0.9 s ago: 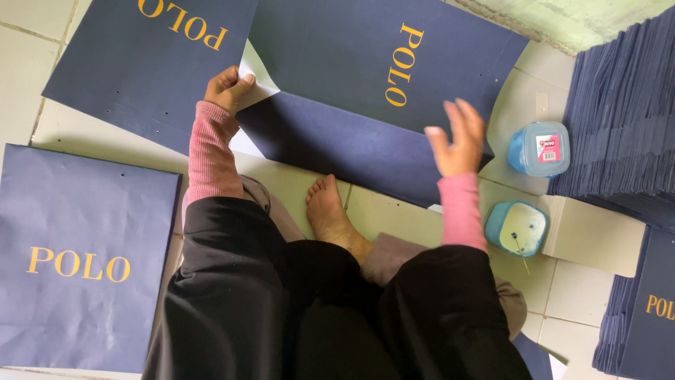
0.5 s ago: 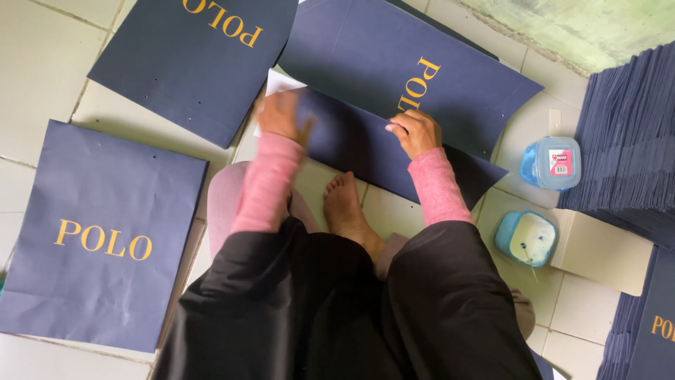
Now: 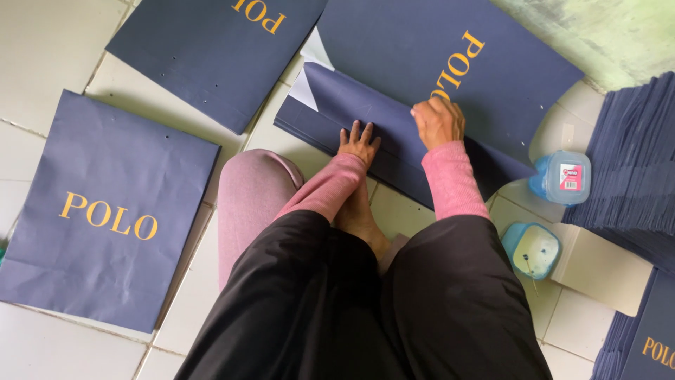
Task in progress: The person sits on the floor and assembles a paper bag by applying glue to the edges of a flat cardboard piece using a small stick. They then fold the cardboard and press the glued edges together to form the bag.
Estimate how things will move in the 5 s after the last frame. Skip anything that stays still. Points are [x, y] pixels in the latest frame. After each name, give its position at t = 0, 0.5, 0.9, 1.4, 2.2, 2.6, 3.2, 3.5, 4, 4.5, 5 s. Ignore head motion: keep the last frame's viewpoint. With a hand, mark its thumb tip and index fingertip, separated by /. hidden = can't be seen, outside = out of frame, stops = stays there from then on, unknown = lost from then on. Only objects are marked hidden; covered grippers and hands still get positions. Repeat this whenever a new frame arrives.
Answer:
navy POLO paper bag: [430, 93] [424, 104] [424, 104] [423, 104] [426, 106] [428, 109] [427, 115] [428, 106] [428, 111] [426, 111] [420, 119]
left hand: [367, 152]/[379, 140] [341, 131]/[331, 111] [353, 120]/[343, 92] [354, 122]/[343, 94] [355, 120]/[343, 93] [360, 124]/[351, 94] [352, 107]/[342, 78] [351, 107]/[341, 77] [349, 111]/[340, 83] [351, 112]/[342, 84] [339, 135]/[330, 106]
right hand: [415, 111]/[417, 112] [378, 148]/[370, 130] [374, 147]/[363, 132] [375, 146]/[363, 131] [404, 159]/[395, 143] [406, 160]/[396, 141] [475, 175]/[491, 161] [455, 166]/[476, 151] [367, 124]/[371, 101] [438, 169]/[448, 149] [409, 179]/[400, 170]

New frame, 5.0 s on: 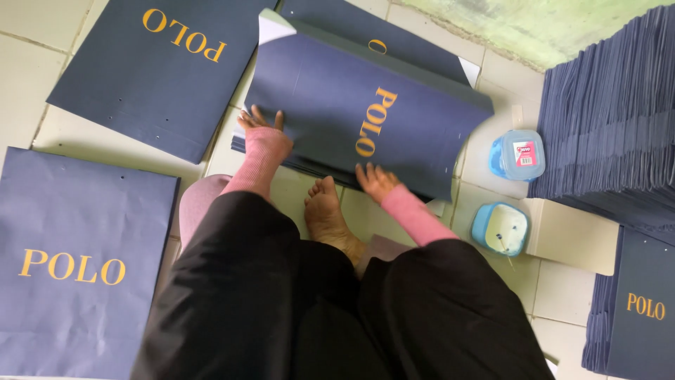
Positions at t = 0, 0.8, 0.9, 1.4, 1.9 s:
navy POLO paper bag: [367, 116] [354, 143] stops
left hand: [293, 144]/[280, 118] [322, 137]/[328, 110] [337, 131]/[343, 101] [329, 107]/[324, 84] [278, 75]/[275, 53]
right hand: [368, 175]/[358, 168] [360, 101]/[357, 81] [361, 98]/[357, 78] [369, 103]/[370, 91] [444, 128]/[454, 118]

